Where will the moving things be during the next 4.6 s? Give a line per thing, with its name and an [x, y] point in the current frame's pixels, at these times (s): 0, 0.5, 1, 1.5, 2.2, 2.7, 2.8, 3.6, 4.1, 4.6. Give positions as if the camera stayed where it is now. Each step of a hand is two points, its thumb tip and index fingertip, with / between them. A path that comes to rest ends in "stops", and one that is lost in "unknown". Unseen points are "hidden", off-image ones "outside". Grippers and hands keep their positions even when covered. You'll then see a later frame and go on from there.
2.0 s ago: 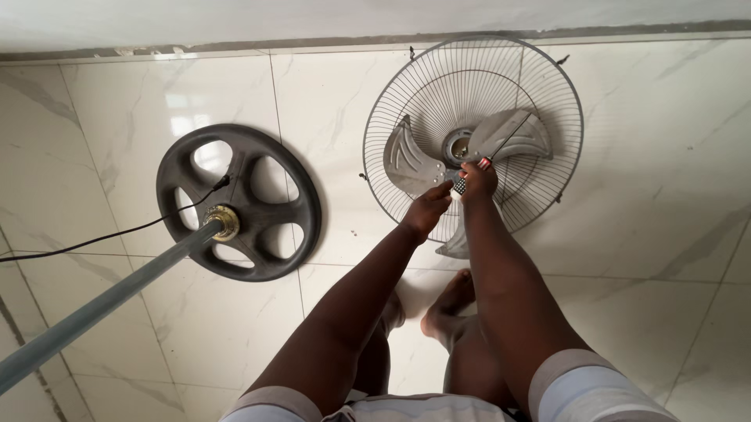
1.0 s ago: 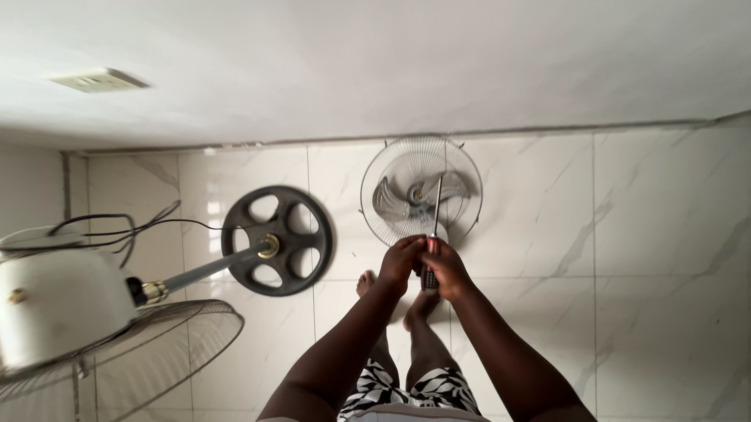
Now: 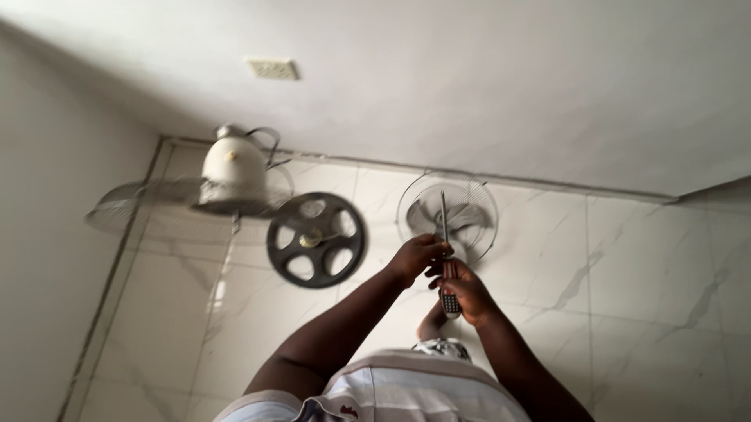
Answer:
red-handled screwdriver: [448, 258] [350, 270] [344, 270] [344, 248] [305, 238] [290, 252] stops
left hand: [443, 245]/[446, 249] [341, 261]/[349, 264] [334, 254]/[338, 258] [327, 229]/[334, 235] [286, 221]/[296, 220] [280, 224]/[288, 224] [282, 223]/[289, 226] [285, 214]/[291, 217] stops
right hand: [440, 280]/[434, 264] [350, 295]/[342, 276] [348, 292]/[348, 284] [352, 264]/[354, 264] [314, 247]/[313, 255] [290, 272]/[295, 272] [289, 273]/[295, 273] [296, 263]/[303, 265] [289, 266]/[296, 270] [286, 266]/[290, 272]

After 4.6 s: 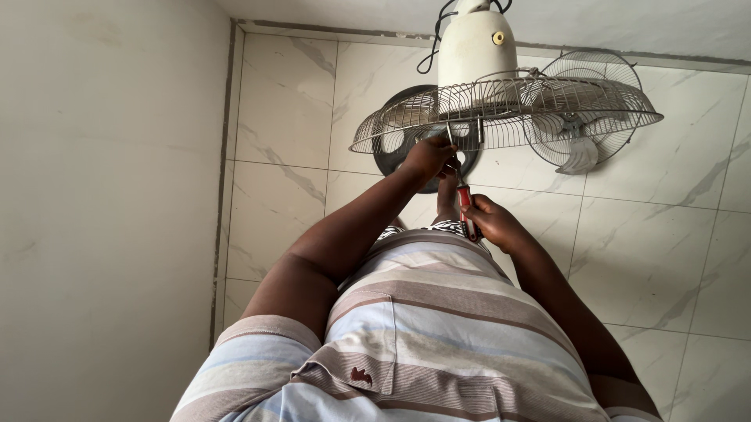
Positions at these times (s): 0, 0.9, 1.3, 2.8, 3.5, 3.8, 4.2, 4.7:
red-handled screwdriver: [462, 185] [456, 180] [450, 180] [456, 174] [453, 170] [460, 172] stops
pedestal fan with wire rear guard: [486, 110] [486, 110] [486, 110] [484, 90] [480, 86] [483, 89] stops
left hand: [454, 146]/[456, 150] [449, 139]/[451, 143] [441, 129]/[441, 117] [420, 89]/[427, 64] [415, 89]/[421, 62] [424, 90]/[428, 65] [410, 114]/[407, 64] [393, 102]/[393, 81]
right hand: [464, 206]/[461, 212] [456, 203]/[459, 204] [447, 198]/[443, 202] [450, 191]/[453, 184] [458, 169]/[445, 176] [453, 176]/[452, 183] [477, 176]/[453, 178] [475, 177]/[452, 183]

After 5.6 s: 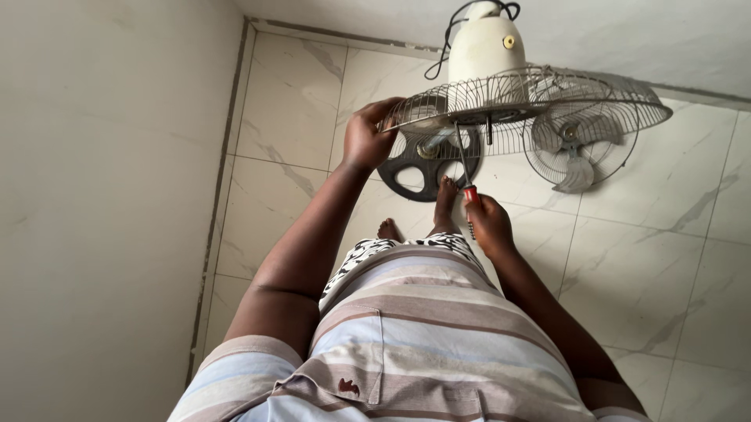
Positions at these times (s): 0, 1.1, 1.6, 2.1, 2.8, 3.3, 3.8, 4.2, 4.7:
red-handled screwdriver: [469, 188] [475, 189] [466, 189] [481, 188] [474, 189] [476, 186] [486, 185] [468, 189] [453, 187]
pedestal fan with wire rear guard: [495, 109] [497, 112] [497, 109] [496, 109] [497, 112] [495, 107] [494, 110] [493, 112] [483, 122]
left hand: [397, 120]/[402, 100] [395, 130]/[405, 104] [400, 130]/[407, 106] [398, 135]/[404, 108] [397, 130]/[406, 105] [396, 133]/[402, 107] [393, 132]/[400, 105] [396, 125]/[375, 97] [460, 177]/[449, 167]
right hand: [472, 201]/[467, 201] [469, 203]/[471, 206] [477, 201]/[459, 201] [478, 202]/[490, 196] [490, 203]/[465, 199] [479, 197]/[473, 194] [481, 202]/[497, 180] [478, 201]/[467, 194] [446, 207]/[449, 192]

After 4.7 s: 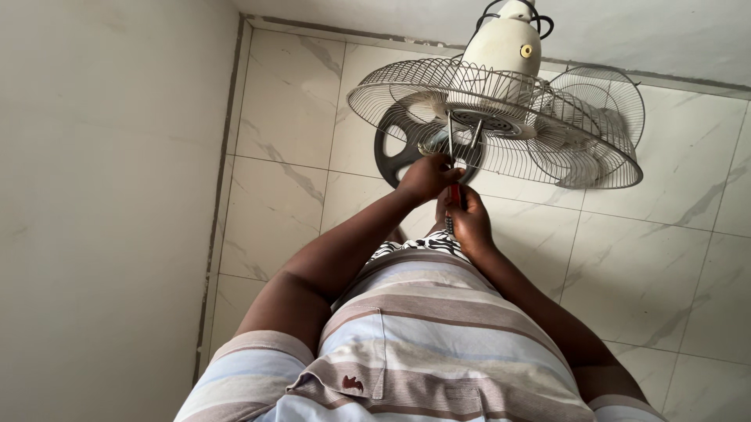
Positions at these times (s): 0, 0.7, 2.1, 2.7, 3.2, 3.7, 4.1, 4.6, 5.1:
red-handled screwdriver: [454, 182] [440, 170] [469, 188] [476, 187] [483, 185] [475, 188] [474, 187] [486, 183] [462, 194]
pedestal fan with wire rear guard: [487, 116] [487, 116] [500, 111] [502, 109] [501, 108] [503, 106] [499, 105] stops
left hand: [462, 171]/[450, 162] [444, 138]/[439, 131] [448, 135]/[454, 81] [436, 136]/[454, 89] [433, 134]/[454, 84] [435, 138]/[455, 85] [429, 137]/[448, 87] [425, 134]/[445, 82] [421, 115]/[445, 66]
right hand: [448, 202]/[451, 187] [448, 200]/[432, 196] [481, 202]/[459, 202] [480, 202]/[476, 198] [474, 208]/[500, 195] [487, 201]/[470, 202] [481, 198]/[470, 199] [479, 200]/[492, 192] [459, 226]/[458, 216]

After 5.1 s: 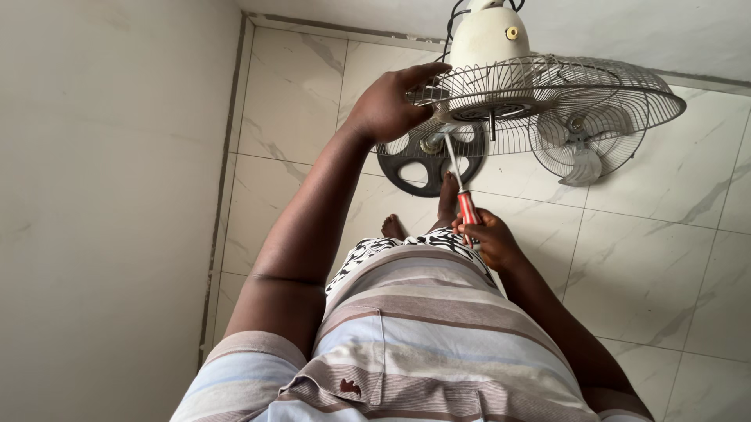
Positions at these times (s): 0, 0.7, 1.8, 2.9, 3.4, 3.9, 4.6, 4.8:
red-handled screwdriver: [462, 193] [465, 185] [461, 184] [466, 183] [481, 179] [471, 182] [468, 184] [463, 185]
right hand: [459, 226]/[458, 216] [468, 205]/[464, 208] [471, 207]/[453, 202] [461, 203]/[466, 187] [477, 202]/[494, 177] [484, 195]/[466, 196] [463, 199]/[463, 195] [468, 196]/[457, 190]

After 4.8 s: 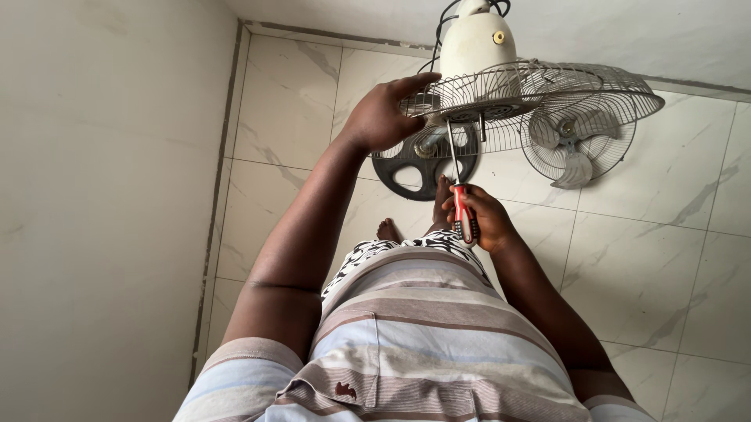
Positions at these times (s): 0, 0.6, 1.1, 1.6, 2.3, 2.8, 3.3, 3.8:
left hand: [418, 125]/[437, 73] [427, 124]/[434, 75] [424, 123]/[428, 81] [430, 121]/[427, 83] [432, 117]/[428, 84] [433, 117]/[429, 85] stops
right hand: [464, 196]/[453, 190] [460, 198]/[451, 192] [450, 202]/[462, 189] [444, 196]/[452, 187] [446, 192]/[453, 183] [447, 190]/[449, 191] [452, 188]/[450, 186] [457, 184]/[447, 179]

